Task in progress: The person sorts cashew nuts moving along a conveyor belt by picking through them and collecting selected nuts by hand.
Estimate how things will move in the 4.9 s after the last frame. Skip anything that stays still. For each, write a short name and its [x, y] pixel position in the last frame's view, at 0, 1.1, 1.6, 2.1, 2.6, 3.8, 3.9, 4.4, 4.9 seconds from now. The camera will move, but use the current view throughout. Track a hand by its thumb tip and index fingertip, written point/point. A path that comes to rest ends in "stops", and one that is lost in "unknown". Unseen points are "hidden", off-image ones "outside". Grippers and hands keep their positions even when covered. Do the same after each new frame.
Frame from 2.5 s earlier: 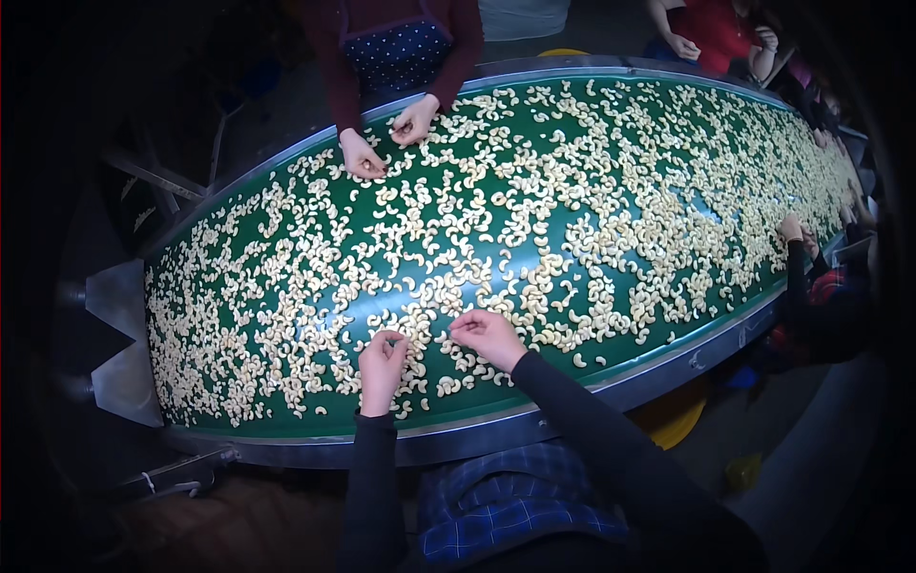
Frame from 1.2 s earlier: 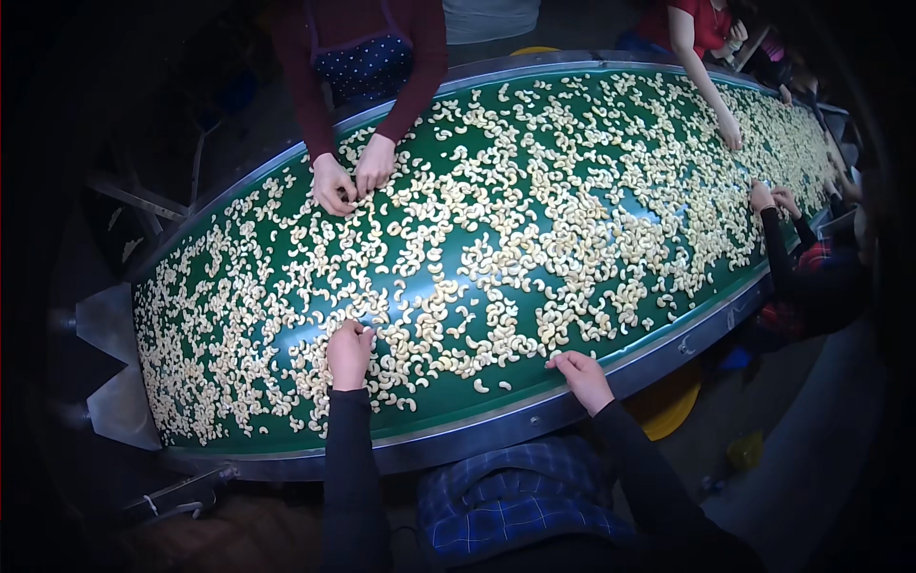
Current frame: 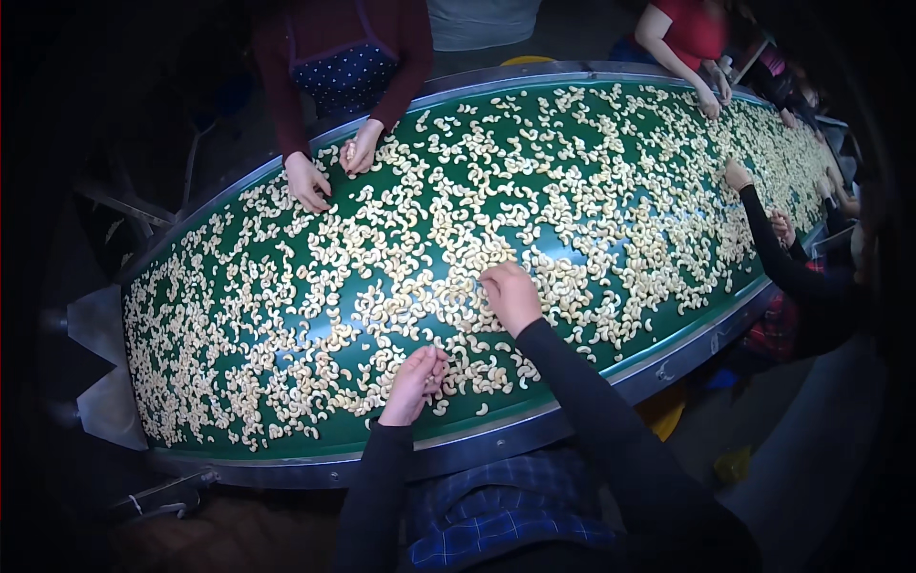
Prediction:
handful of cashews: [431, 378] hidden hidden [372, 365] hidden [649, 308] [647, 309] [651, 312] hidden
left hand: [430, 346]/[442, 361] [358, 269]/[350, 274] [362, 267]/[369, 274] [392, 254]/[383, 259] [491, 296]/[502, 302] [646, 281]/[652, 288] [644, 283]/[649, 289] [644, 286]/[650, 294] [663, 296]/[655, 294]
right hand: [485, 280]/[486, 279] [606, 337]/[610, 334] [622, 340]/[615, 340] [645, 334]/[640, 335] [639, 311]/[634, 311] [664, 262]/[661, 258] [681, 256]/[676, 261] [688, 265]/[684, 269] [699, 273]/[699, 273]

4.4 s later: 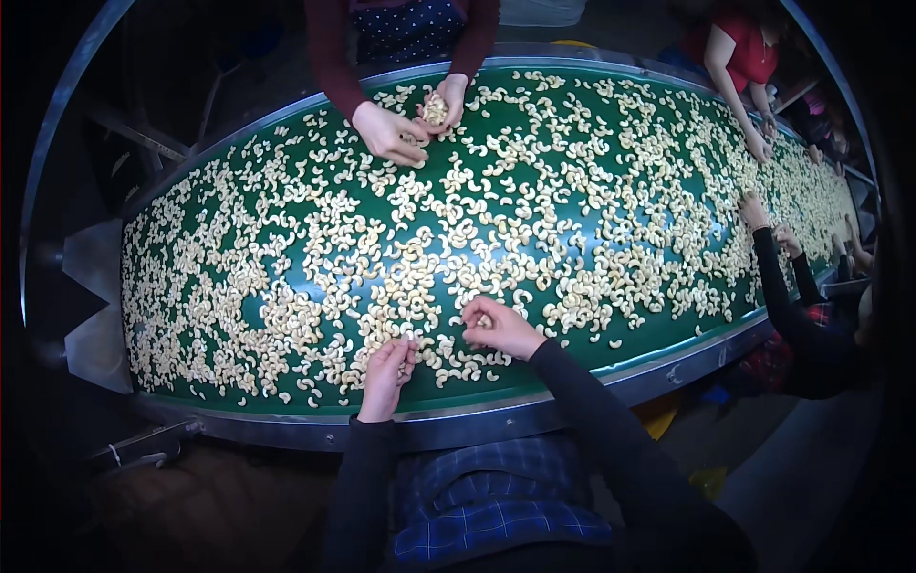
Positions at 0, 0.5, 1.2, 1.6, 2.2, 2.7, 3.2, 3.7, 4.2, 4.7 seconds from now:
handful of cashews: [404, 370] hidden hidden [437, 356] hidden hidden hidden hidden [676, 318] [772, 355]
left hand: [402, 337]/[413, 347] [440, 353]/[431, 347] [456, 341]/[453, 355] [456, 348]/[451, 354] [495, 311]/[500, 332] [538, 291]/[533, 307] [527, 308]/[532, 330] [547, 318]/[536, 317] [690, 304]/[683, 309] [643, 258]/[640, 254]
right hand: [464, 327]/[468, 329] [491, 341]/[497, 339] [503, 352]/[504, 345] [501, 340]/[507, 333] [546, 275]/[552, 273] [567, 261]/[572, 261] [581, 256]/[583, 252] [605, 289]/[599, 298] [660, 292]/[656, 293] [780, 348]/[773, 342]

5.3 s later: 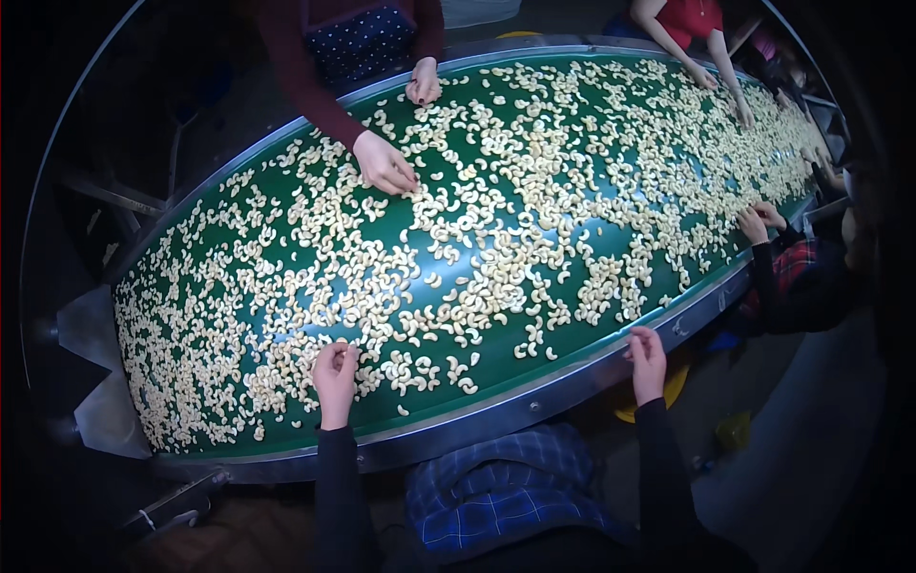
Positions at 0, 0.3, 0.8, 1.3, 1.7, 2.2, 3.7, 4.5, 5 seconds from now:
left hand: [352, 349]/[351, 352] [420, 333]/[430, 345] [506, 299]/[499, 299] [452, 279]/[453, 281] [457, 266]/[453, 271] [618, 266]/[611, 268] [516, 182]/[505, 182] [696, 248]/[703, 258] [681, 219]/[685, 232]
right hand: [633, 338]/[632, 330] [567, 295]/[568, 292] [579, 301]/[575, 291] [646, 294]/[642, 291] [658, 291]/[654, 287] [623, 283]/[626, 302] [705, 265]/[707, 279] [705, 247]/[702, 247] [710, 202]/[703, 204]

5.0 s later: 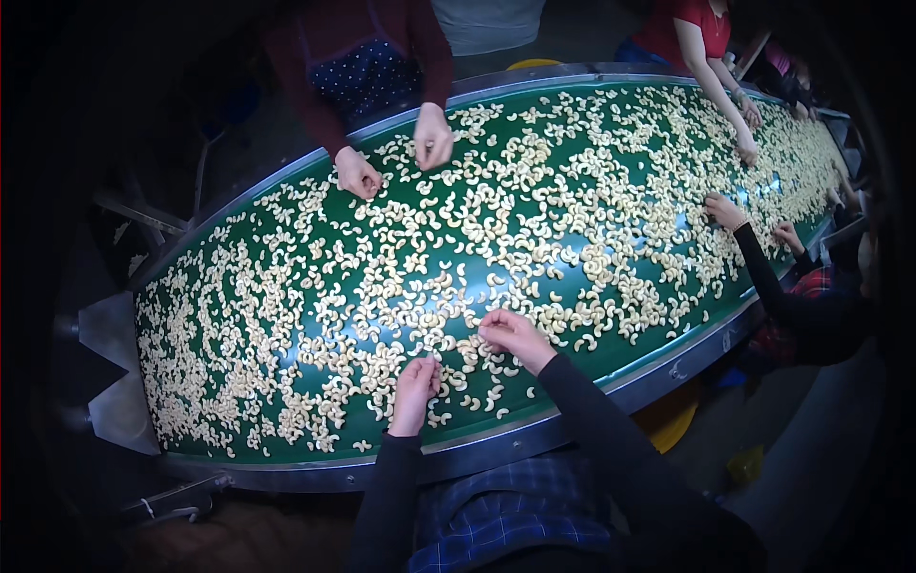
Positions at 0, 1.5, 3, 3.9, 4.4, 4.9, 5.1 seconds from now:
handful of cashews: hidden [485, 373] [756, 340] hidden hidden hidden hidden
left hand: [423, 353]/[435, 367] [482, 348]/[494, 345] [498, 289]/[493, 283] [650, 272]/[643, 269] [652, 243]/[644, 237] [716, 264]/[726, 278] [723, 269]/[727, 277]
right hand: [481, 328]/[480, 328] [491, 304]/[495, 301] [762, 319]/[762, 328] [689, 258]/[685, 263] [693, 255]/[692, 261] [728, 259]/[725, 255] [734, 248]/[733, 249]

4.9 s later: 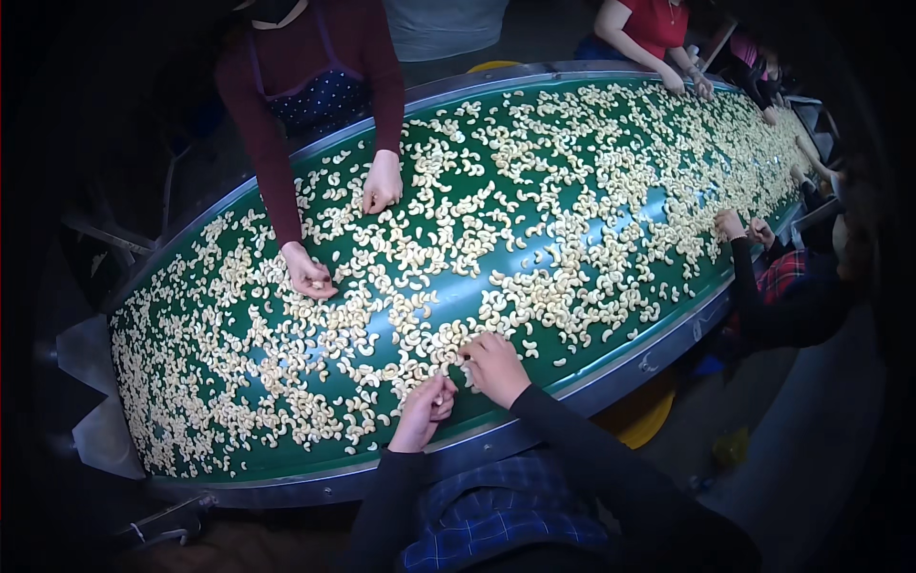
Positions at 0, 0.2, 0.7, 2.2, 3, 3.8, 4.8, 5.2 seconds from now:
handful of cashews: hidden hidden [499, 372] hidden hidden hidden [647, 323] [665, 311]
left hand: [432, 372]/[453, 388] [461, 371]/[473, 380] [493, 343]/[512, 354] [549, 314]/[540, 314] [526, 328]/[537, 341] [548, 342]/[543, 348] [584, 347]/[577, 349] [576, 356]/[571, 353]
right hand: [470, 360]/[467, 354] [500, 337]/[502, 337] [528, 332]/[524, 317] [584, 276]/[580, 286] [536, 312]/[539, 306] [589, 334]/[589, 335] [631, 309]/[639, 315] [651, 297]/[658, 304]

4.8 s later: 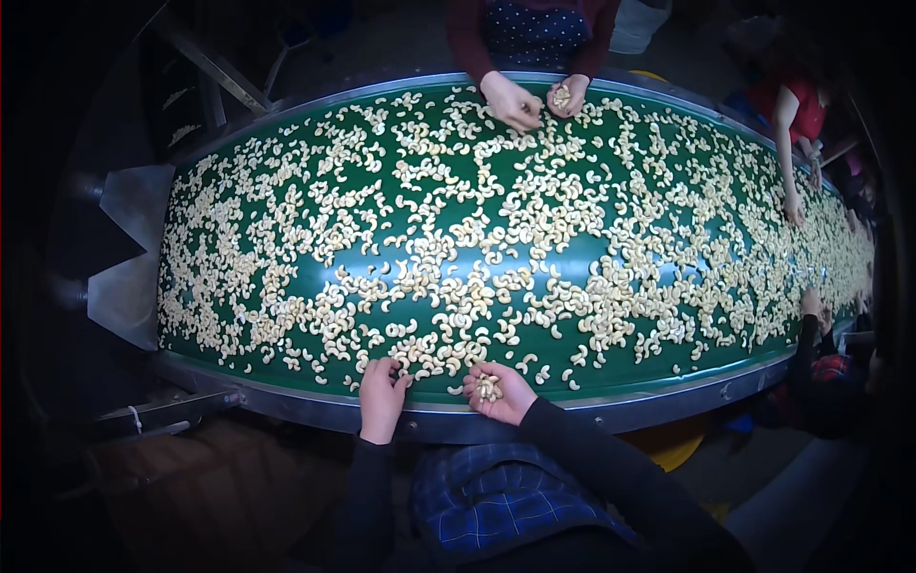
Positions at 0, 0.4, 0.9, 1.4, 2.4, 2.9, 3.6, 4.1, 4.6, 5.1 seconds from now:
handful of cashews: [488, 387] [522, 386] [556, 384] [637, 381] hidden hidden hidden hidden hidden hidden
handful of cashews: hidden hidden hidden hidden hidden hidden [704, 325] [711, 367] hidden hidden
left hand: [408, 373]/[399, 371] [401, 378]/[400, 373] [343, 340]/[340, 342] [560, 305]/[556, 299] [639, 261]/[639, 261] [682, 308]/[677, 312] [708, 301]/[706, 305] [706, 338]/[713, 350] [701, 332]/[697, 335] [696, 316]/[690, 322]
right hand: [479, 363]/[480, 373] [514, 361]/[515, 374] [548, 360]/[547, 372] [635, 355]/[639, 368] [749, 363]/[746, 361] [717, 334]/[722, 306] [712, 311]/[714, 301] [733, 326]/[730, 323] [770, 337]/[768, 336] [783, 330]/[783, 330]

